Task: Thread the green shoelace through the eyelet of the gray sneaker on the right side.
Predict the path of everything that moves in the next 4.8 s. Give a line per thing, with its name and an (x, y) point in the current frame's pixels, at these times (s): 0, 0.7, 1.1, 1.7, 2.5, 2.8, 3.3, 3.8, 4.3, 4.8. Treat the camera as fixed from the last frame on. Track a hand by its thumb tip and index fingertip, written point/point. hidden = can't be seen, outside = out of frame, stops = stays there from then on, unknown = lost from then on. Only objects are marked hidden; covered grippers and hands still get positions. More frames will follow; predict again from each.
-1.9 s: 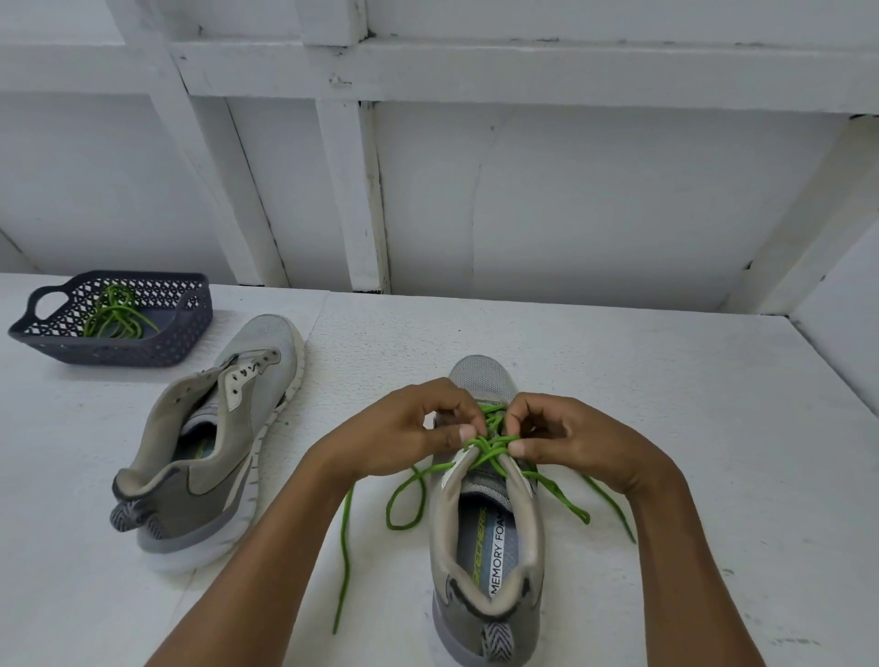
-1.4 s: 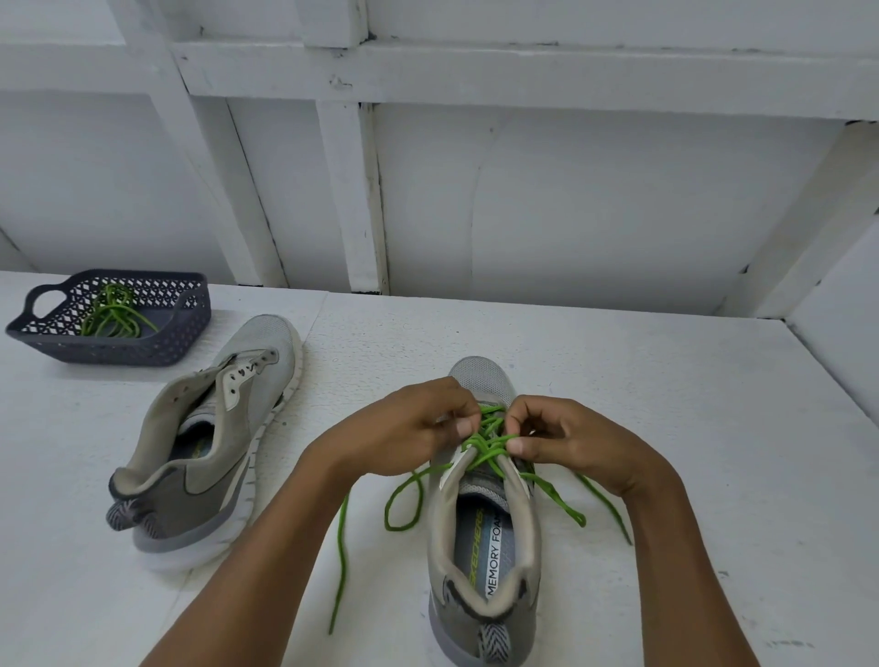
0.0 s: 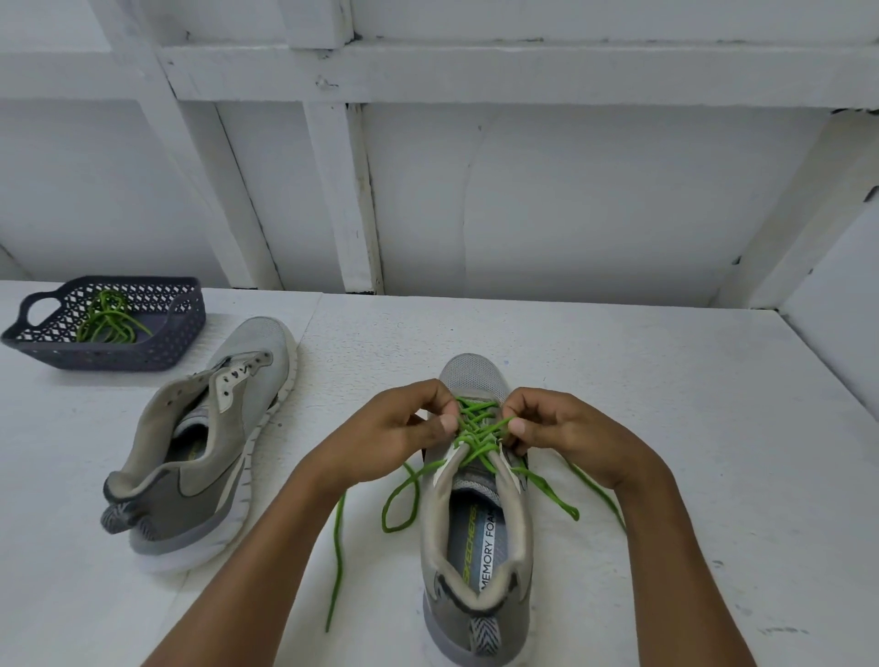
green shoelace: (479, 437) (474, 431) (473, 430) (475, 430) (474, 431) (473, 432) (468, 429) (470, 432) (464, 438) (461, 433)
left hand: (451, 420)/(449, 426) (434, 422)/(428, 432) (449, 419)/(451, 422) (453, 425)/(451, 433) (456, 422)/(451, 434) (449, 425)/(441, 419) (425, 428)/(416, 435) (456, 433)/(454, 433) (439, 440)/(440, 438) (440, 417)/(435, 427)
right hand: (502, 426)/(503, 433) (498, 427)/(511, 433) (486, 427)/(490, 434) (500, 425)/(498, 426) (505, 429)/(505, 438) (489, 438)/(504, 441) (497, 433)/(507, 450) (484, 438)/(479, 432) (495, 440)/(491, 436) (491, 445)/(488, 411)

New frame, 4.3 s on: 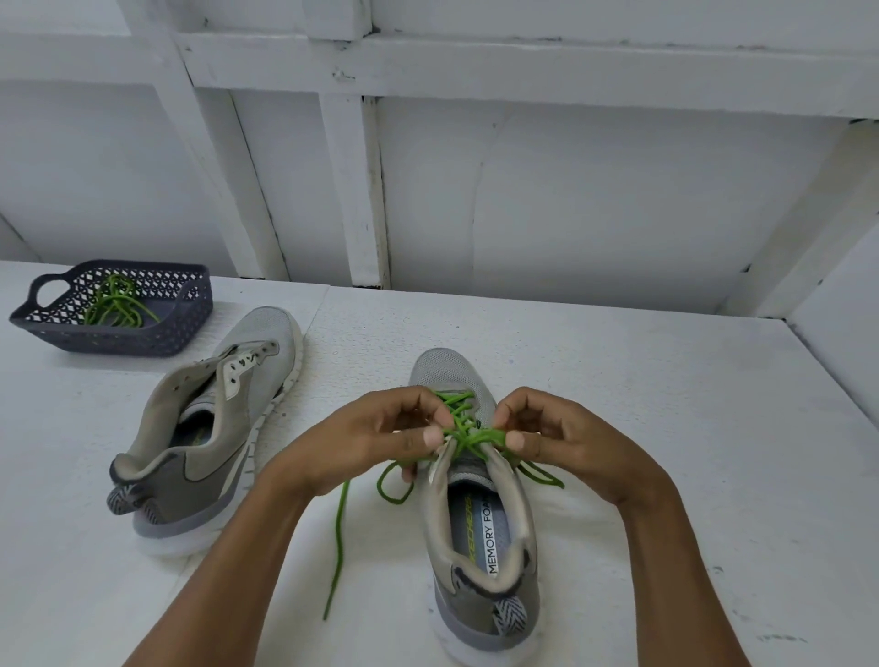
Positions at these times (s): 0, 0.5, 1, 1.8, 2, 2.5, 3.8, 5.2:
gray sneaker: (474, 502) (471, 499) (463, 493) (462, 498) (453, 495) (462, 492) stops
green shoelace: (470, 435) (467, 429) (463, 421) (461, 426) (451, 422) (460, 426) (458, 385) (458, 378)
left hand: (445, 435)/(445, 433) (446, 412)/(441, 422) (430, 386)/(426, 392) (392, 387)/(388, 401) (364, 365)/(344, 389) (418, 465)/(404, 473) (464, 242)/(485, 276) (428, 332)/(443, 321)
right hand: (500, 438)/(496, 433) (496, 443)/(493, 409) (487, 427)/(494, 443) (544, 389)/(546, 421) (581, 361)/(596, 396) (498, 455)/(511, 477) (502, 230)/(510, 235) (537, 296)/(544, 307)

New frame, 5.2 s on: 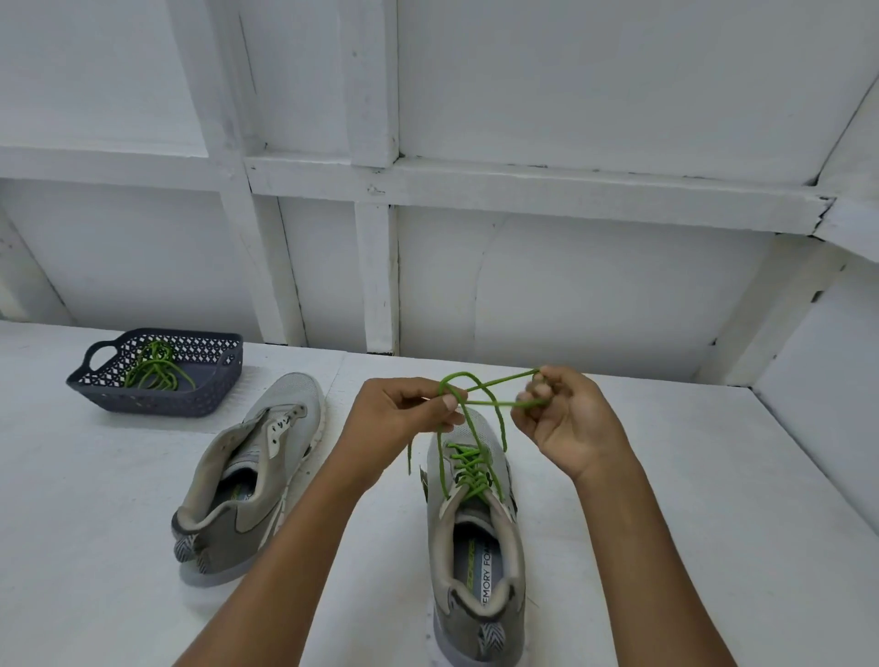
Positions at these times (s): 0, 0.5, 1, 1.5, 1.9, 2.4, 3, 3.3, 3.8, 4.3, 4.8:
green shoelace: (471, 440) (473, 453) (472, 474) (475, 478) (474, 478) (476, 480) (477, 483) (479, 472) (477, 473) (476, 463) (476, 474)
left hand: (447, 401)/(460, 392) (394, 355)/(403, 383) (450, 439)/(431, 417) (448, 478)/(441, 484) (448, 481)/(448, 480) (443, 472)/(443, 477) (440, 430)/(436, 452) (451, 408)/(476, 403) (470, 420)/(478, 409) (466, 427)/(484, 425) (477, 445)/(478, 453)
right hand: (535, 371)/(541, 382) (540, 367)/(539, 394) (593, 377)/(607, 402) (508, 496)/(518, 501) (497, 478)/(491, 471) (518, 485)/(525, 494) (533, 421)/(521, 460) (532, 401)/(517, 419) (500, 423)/(491, 404) (479, 429)/(486, 423) (478, 447)/(487, 439)

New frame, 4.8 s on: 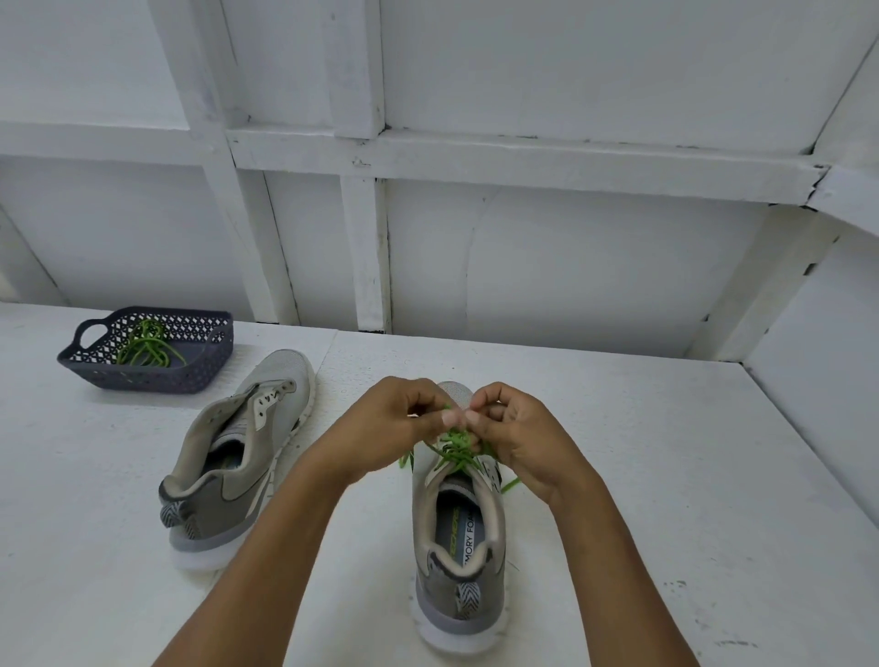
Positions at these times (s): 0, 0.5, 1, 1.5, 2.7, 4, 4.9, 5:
gray sneaker: (460, 514) (460, 514) (460, 514) (554, 514) (449, 491) (468, 505) (473, 500) (477, 500)
green shoelace: (459, 444) (460, 440) (459, 449) (597, 476) (465, 429) (491, 442) stops
left hand: (459, 415)/(460, 423) (451, 405)/(457, 399) (369, 409)/(367, 437) (344, 395)/(323, 437) (418, 424)/(430, 421) (456, 406)/(467, 420) (471, 495)/(487, 439) (468, 477)/(487, 430)
right hand: (461, 418)/(470, 410) (462, 406)/(464, 406) (518, 448)/(528, 413) (582, 413)/(591, 404) (473, 450)/(477, 442) (500, 454)/(472, 429) (476, 482)/(493, 443) (484, 475)/(495, 439)

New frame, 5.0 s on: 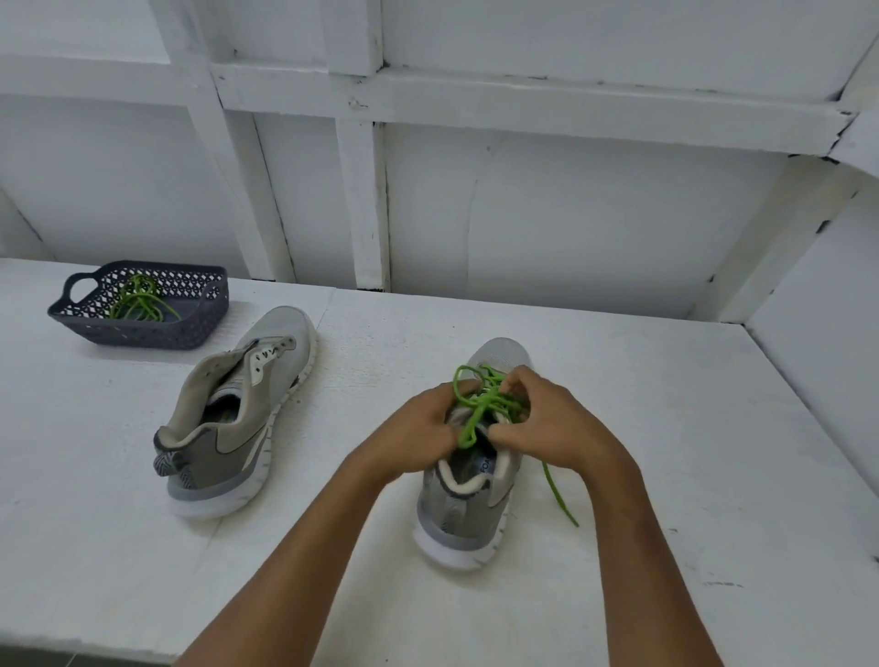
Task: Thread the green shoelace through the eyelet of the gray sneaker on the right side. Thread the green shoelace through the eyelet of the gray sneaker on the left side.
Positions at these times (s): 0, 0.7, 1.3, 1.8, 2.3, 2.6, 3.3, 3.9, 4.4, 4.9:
gray sneaker: (477, 454) (511, 446) (478, 413) stops
green shoelace: (488, 399) (496, 396) (536, 395) stops
green shoelace: (139, 298) (139, 298) (139, 298) (153, 297) (169, 296) (155, 273) (147, 340) (172, 339) (162, 345) (171, 350)
left hand: (469, 430)/(488, 385) (449, 405)/(462, 351) (108, 327)/(127, 317) (147, 302)/(155, 277) (149, 288)/(156, 289) (115, 260)/(118, 251) (93, 276)/(94, 305) (63, 246)/(86, 236) (154, 258)/(174, 263) (164, 266)/(185, 275)
right hand: (485, 428)/(497, 394) (516, 361)/(501, 340) (171, 300)/(159, 313) (167, 286)/(161, 295) (180, 277)/(194, 266) (148, 259)/(162, 271) (168, 288)/(167, 296) (231, 270)/(241, 268) (164, 288)/(171, 298) (191, 290)/(190, 310)

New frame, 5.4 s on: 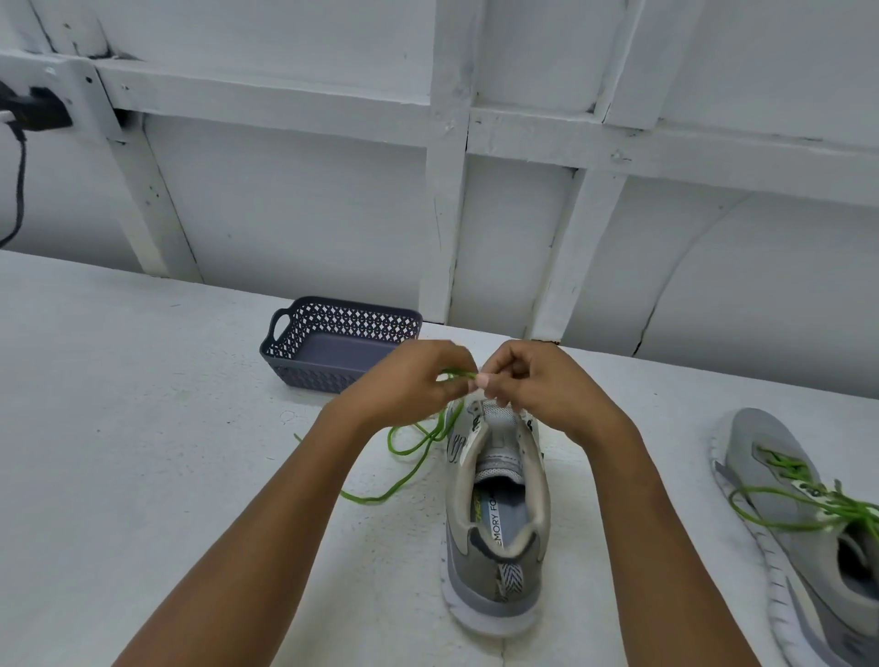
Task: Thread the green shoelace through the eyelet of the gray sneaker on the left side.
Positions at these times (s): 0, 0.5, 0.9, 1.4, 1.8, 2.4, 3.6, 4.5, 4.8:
gray sneaker: (496, 501) (502, 500) (562, 545) (555, 550) (552, 551) (549, 552) (544, 552) (548, 548) (550, 547)
green shoelace: (423, 435) (414, 454) (442, 390) (436, 450) (437, 453) (442, 388) (444, 386) (517, 434) (523, 430)
left hand: (479, 378)/(474, 380) (520, 412)/(491, 407) (541, 452)/(535, 458) (508, 426)/(513, 434) (509, 423)/(511, 432) (508, 426)/(510, 439) (518, 438)/(521, 442) (567, 353)/(571, 357) (583, 355)/(587, 361)
right hand: (474, 375)/(485, 383) (536, 418)/(532, 417) (598, 460)/(587, 455) (554, 450)/(540, 447) (548, 450)/(543, 450) (539, 447)/(539, 444) (539, 448)/(529, 448) (548, 450)/(568, 437) (561, 455)/(576, 436)

